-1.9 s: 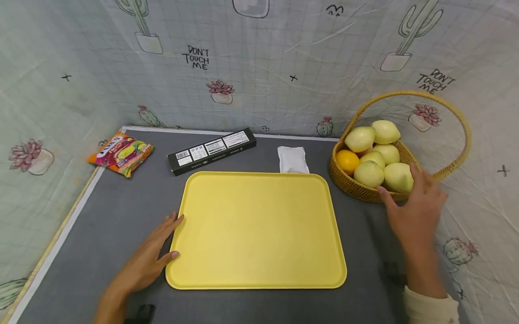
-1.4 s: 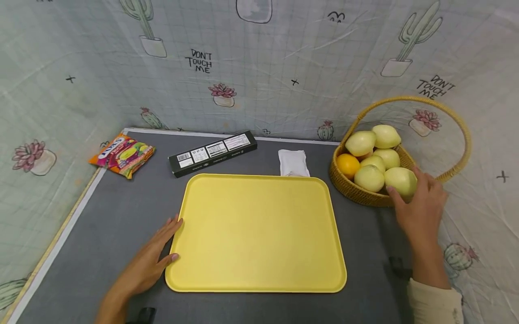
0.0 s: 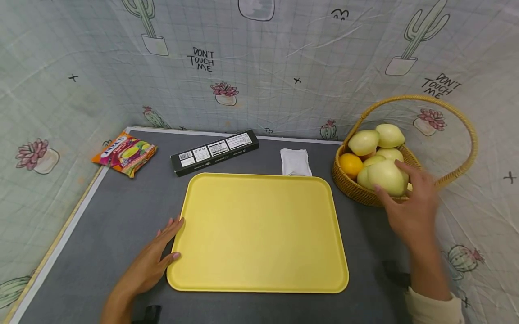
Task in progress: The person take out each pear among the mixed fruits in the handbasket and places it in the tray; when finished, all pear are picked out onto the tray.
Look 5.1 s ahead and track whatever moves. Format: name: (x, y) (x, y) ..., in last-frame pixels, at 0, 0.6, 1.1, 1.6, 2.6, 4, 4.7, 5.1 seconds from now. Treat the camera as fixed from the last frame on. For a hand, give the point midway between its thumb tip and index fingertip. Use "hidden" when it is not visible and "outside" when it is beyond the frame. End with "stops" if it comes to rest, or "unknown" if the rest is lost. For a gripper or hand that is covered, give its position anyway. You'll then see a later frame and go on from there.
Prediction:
large pale green pear: (386, 178) (340, 187) (321, 192) (315, 188) (323, 189) stops
round pale green pear: (366, 178) (366, 178) (366, 178) (366, 178) (366, 178) (373, 178) (369, 173) (351, 178)
right hand: (386, 175) (336, 186) (318, 192) (314, 188) (353, 175) (372, 170) (365, 167) (348, 172)

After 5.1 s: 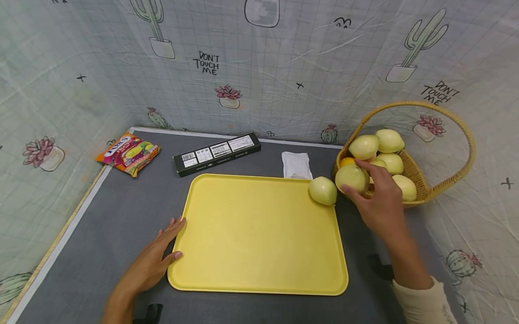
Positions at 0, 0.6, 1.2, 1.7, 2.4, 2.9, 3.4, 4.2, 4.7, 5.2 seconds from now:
round pale green pear: (352, 180) (320, 183) (296, 182) (287, 188) stops
right hand: (349, 175) (315, 181) (290, 181) (282, 186) (283, 186) (293, 174) (316, 160) (352, 146) (362, 141) (363, 140)

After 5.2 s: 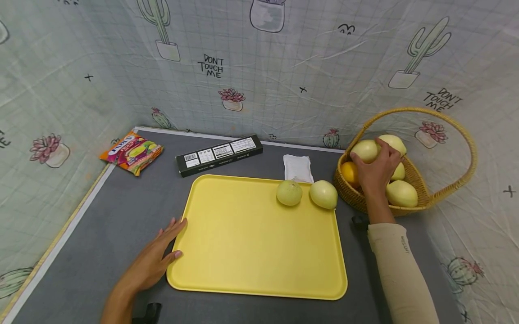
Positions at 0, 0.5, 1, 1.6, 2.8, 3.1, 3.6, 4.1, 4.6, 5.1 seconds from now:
oval pale green pear: (366, 151) (367, 150) (362, 149) (333, 155) (269, 181) (261, 185) (256, 192) stops
right hand: (365, 145) (366, 143) (361, 144) (331, 153) (263, 185) (256, 189) (250, 194) (251, 195) (253, 191) (257, 192)

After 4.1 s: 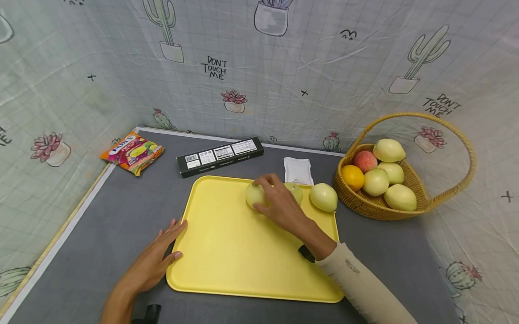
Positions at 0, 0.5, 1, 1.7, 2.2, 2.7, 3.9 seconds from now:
right hand: (252, 196) (254, 193) (258, 193) (308, 170) (342, 161) (364, 149) (388, 141)

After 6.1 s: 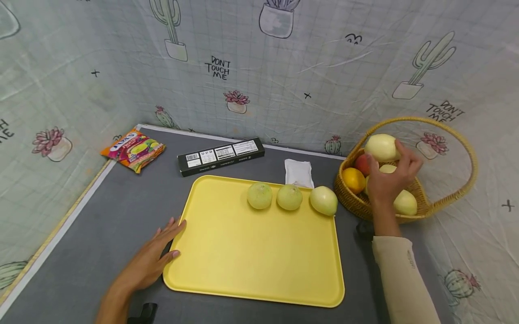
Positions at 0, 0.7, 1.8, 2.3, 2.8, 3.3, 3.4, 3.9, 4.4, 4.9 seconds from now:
oval pale green pear: (382, 148) (339, 151) (274, 164) (252, 169) (239, 176) (230, 185) (230, 186) (231, 191) (232, 194) (229, 195)
right hand: (382, 145) (336, 153) (271, 168) (249, 174) (234, 178) (222, 184) (222, 184) (222, 186) (223, 190) (220, 192)

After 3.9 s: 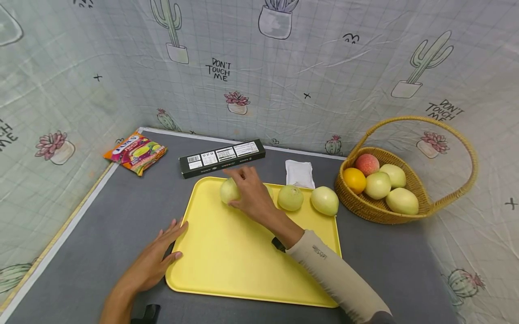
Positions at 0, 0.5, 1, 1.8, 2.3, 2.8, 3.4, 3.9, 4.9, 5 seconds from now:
oval pale green pear: (232, 192) (233, 195) (230, 196) (220, 200) stops
right hand: (223, 187) (224, 191) (221, 193) (221, 197) (241, 192) (281, 183) (326, 179) (355, 182) (375, 179) (374, 179)

